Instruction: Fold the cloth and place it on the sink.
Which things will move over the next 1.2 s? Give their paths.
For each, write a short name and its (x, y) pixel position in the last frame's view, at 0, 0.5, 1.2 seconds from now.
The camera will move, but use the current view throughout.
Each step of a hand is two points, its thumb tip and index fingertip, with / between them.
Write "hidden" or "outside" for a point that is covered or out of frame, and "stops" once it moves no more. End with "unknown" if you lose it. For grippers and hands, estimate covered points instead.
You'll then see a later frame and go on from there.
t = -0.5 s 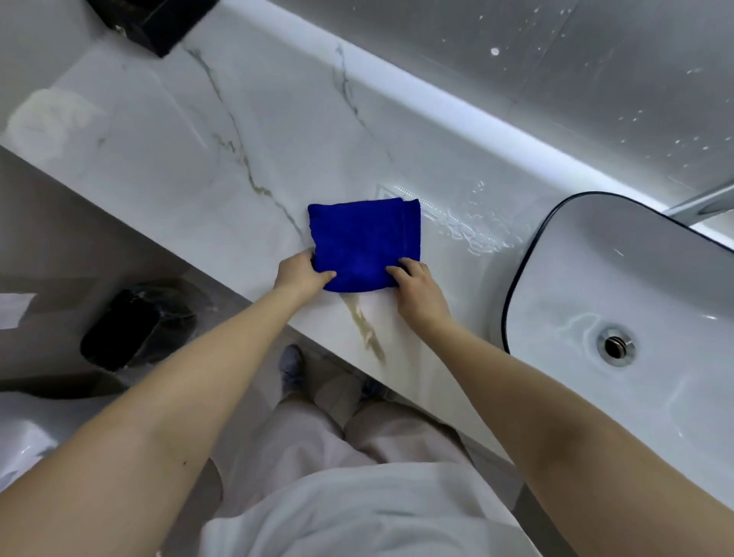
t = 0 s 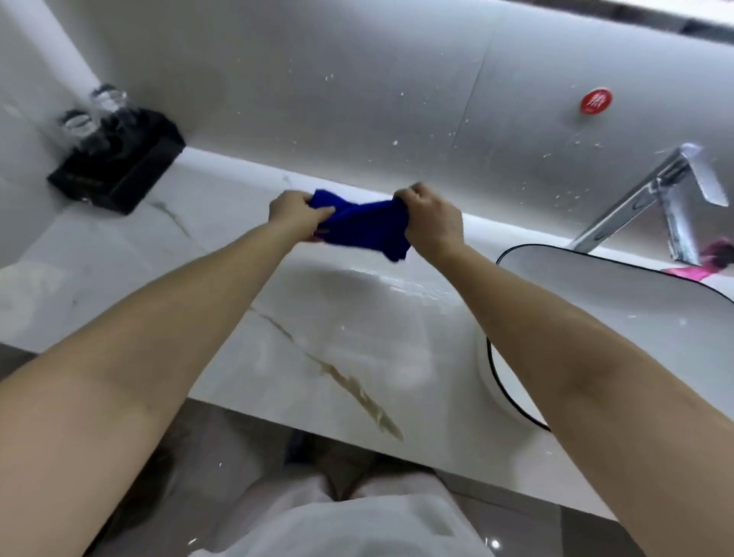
folded blue cloth: (361, 224) (367, 285) (376, 278)
left hand: (332, 211)/(323, 206) (305, 303)/(307, 276) (362, 312)/(373, 272)
right hand: (418, 219)/(397, 196) (403, 329)/(394, 326) (374, 316)/(389, 294)

